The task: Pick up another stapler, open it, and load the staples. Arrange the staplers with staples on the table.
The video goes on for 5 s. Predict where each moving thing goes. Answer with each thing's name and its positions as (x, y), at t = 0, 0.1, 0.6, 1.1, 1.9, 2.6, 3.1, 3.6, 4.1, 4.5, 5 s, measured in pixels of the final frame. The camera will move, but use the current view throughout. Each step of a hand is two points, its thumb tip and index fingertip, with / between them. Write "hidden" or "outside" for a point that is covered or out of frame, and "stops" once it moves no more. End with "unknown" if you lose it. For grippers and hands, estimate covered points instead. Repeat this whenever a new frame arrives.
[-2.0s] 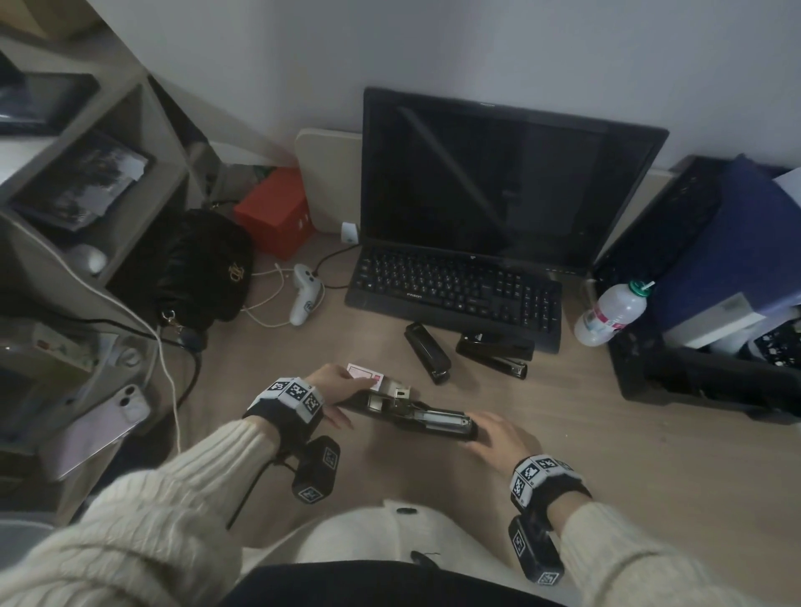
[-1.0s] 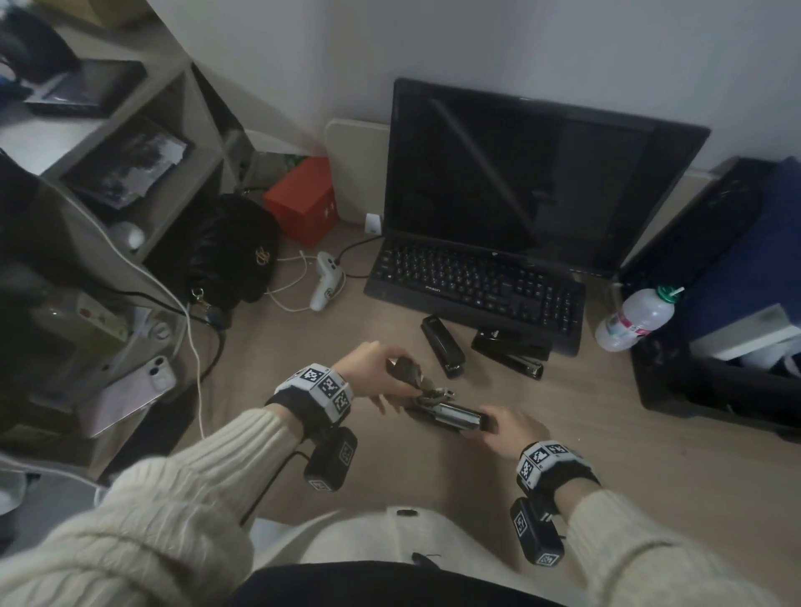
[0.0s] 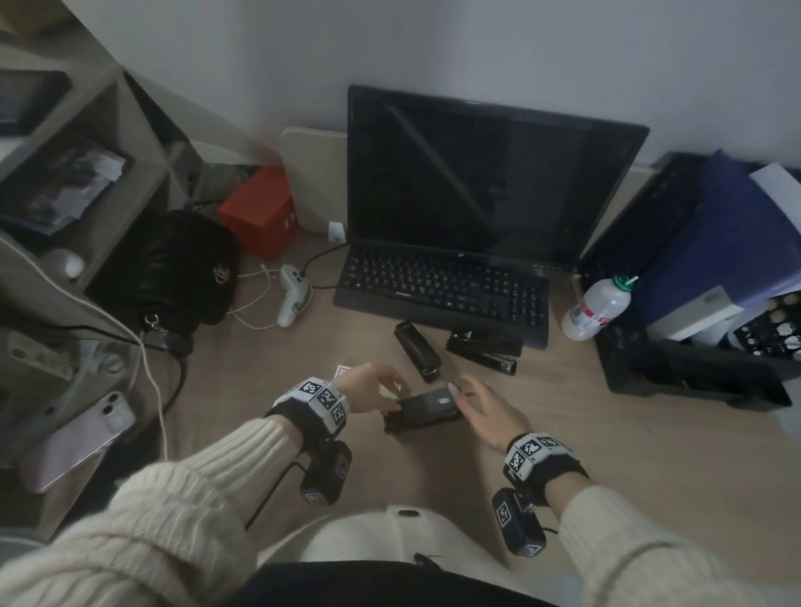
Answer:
red and white staple box: (343, 373) (343, 373) (368, 369) (374, 368) (365, 343) (408, 377) (420, 379) (421, 378) (420, 372) (427, 369) (427, 366)
left hand: (397, 404)/(402, 383) (388, 401)/(390, 387) (366, 388)/(362, 367) (371, 397)/(357, 365) (374, 361)/(362, 361) (422, 375)/(418, 372) (438, 376)/(427, 374) (445, 374)/(429, 377) (445, 365)/(432, 368) stops
right hand: (453, 384)/(459, 371) (450, 382)/(459, 370) (448, 388)/(458, 377) (469, 373)/(473, 366) (460, 370)/(472, 350) (439, 341)/(439, 371) (448, 338)/(445, 378) (441, 334)/(434, 364) (442, 330)/(421, 338) (449, 334)/(434, 356) (438, 339)/(428, 348)

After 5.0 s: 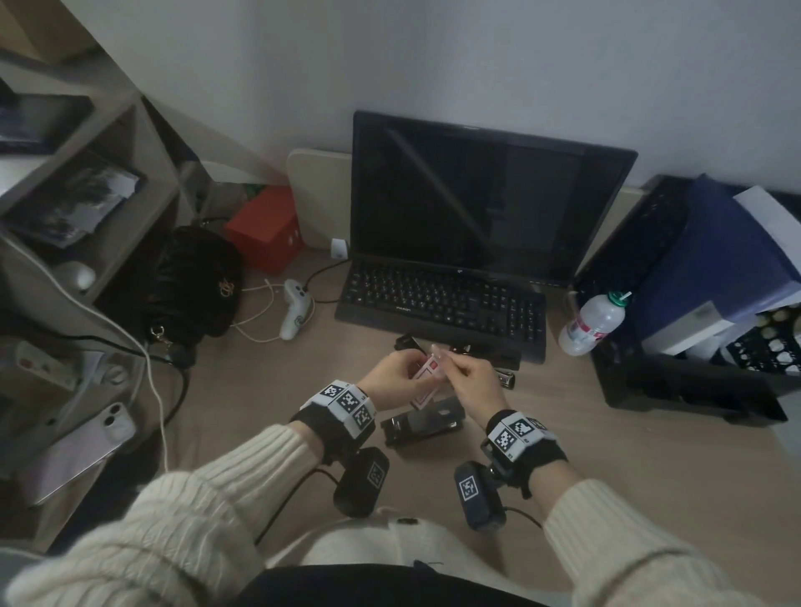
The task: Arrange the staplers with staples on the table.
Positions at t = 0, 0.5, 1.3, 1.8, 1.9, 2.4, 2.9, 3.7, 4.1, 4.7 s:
gray stapler: (424, 422) (424, 422) (424, 422) (428, 420) (432, 420) (427, 424) (399, 408) (393, 412) (389, 413) (370, 355)
red and white staple box: (429, 369) (421, 360) (490, 381) (490, 418) (491, 418) (491, 418) (485, 416) hidden hidden (480, 403)
left hand: (444, 372)/(432, 375) (434, 352)/(426, 367) (420, 372)/(413, 373) (434, 428)/(430, 395) (439, 432)/(434, 398) (411, 434)/(419, 420) (388, 420)/(389, 402) (387, 423)/(394, 395) (369, 440)/(362, 402) (372, 390)/(353, 383)
right hand: (438, 350)/(429, 360) (429, 358)/(439, 334) (462, 393)/(482, 386) (482, 431)/(504, 401) (485, 429)/(502, 398) (481, 423)/(500, 398) (470, 408)/(489, 386) (439, 386)/(446, 371) (426, 376)/(439, 360) (460, 355)/(481, 338)

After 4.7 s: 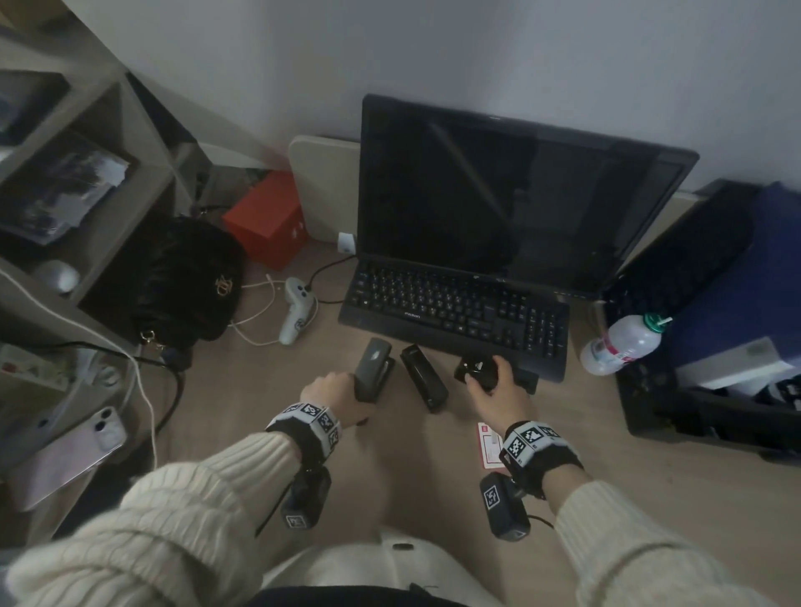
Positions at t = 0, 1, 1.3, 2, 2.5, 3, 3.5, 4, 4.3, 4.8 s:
gray stapler: (373, 369) (375, 377) (374, 379) (371, 388) (370, 388) (372, 387) (377, 387) (378, 394) stops
small black stapler: (424, 377) (424, 377) (424, 377) (424, 377) (424, 377) (424, 377) (424, 377) (432, 371) (431, 382) (441, 407)
large black stapler: (496, 374) (485, 392) (488, 394) (415, 412) (406, 401) stops
left hand: (373, 408)/(353, 399) (380, 415)/(352, 404) (380, 419)/(354, 403) (366, 442)/(356, 422) (367, 439)/(355, 418) (373, 434)/(366, 405) (378, 435)/(372, 410) (380, 442)/(368, 415) stops
right hand: (471, 376)/(495, 355) (478, 378)/(484, 386) (483, 392)/(488, 391) (412, 407)/(418, 407) (402, 396)/(406, 394) (386, 386)/(390, 385) (416, 372)/(411, 353) (431, 392)/(446, 384) (426, 409)/(443, 403) (472, 404)/(458, 393)

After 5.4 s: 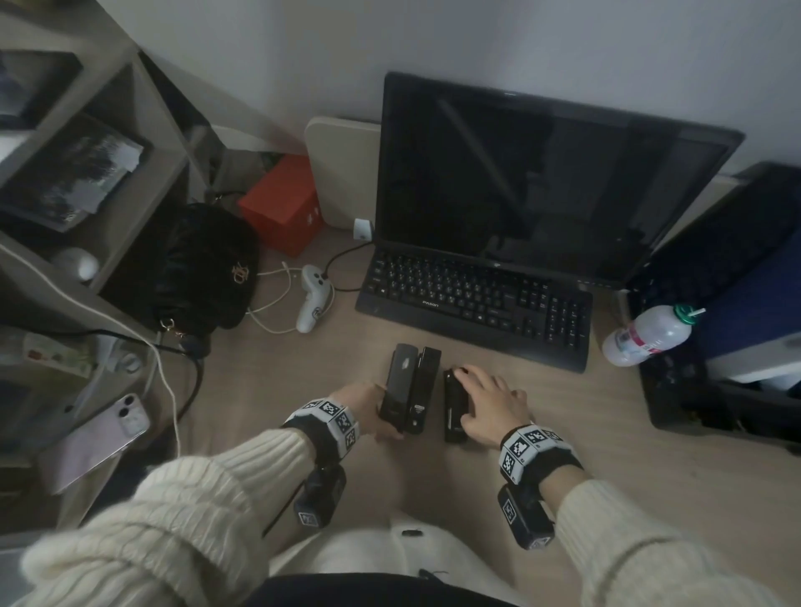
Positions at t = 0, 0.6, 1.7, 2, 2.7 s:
gray stapler: (398, 384) (398, 384) (419, 378) stops
large black stapler: (423, 390) (423, 390) (443, 388) stops
red and white staple box: (524, 422) (524, 422) (524, 422) (524, 422) (513, 436)
left hand: (401, 433)/(389, 412) (399, 436)/(391, 417) (417, 426)/(412, 413) (419, 430)/(410, 414) (404, 435)/(398, 394)
right hand: (465, 414)/(455, 368) (458, 434)/(471, 363) (442, 431)/(470, 375) (443, 434)/(468, 387) (495, 453)/(518, 412)

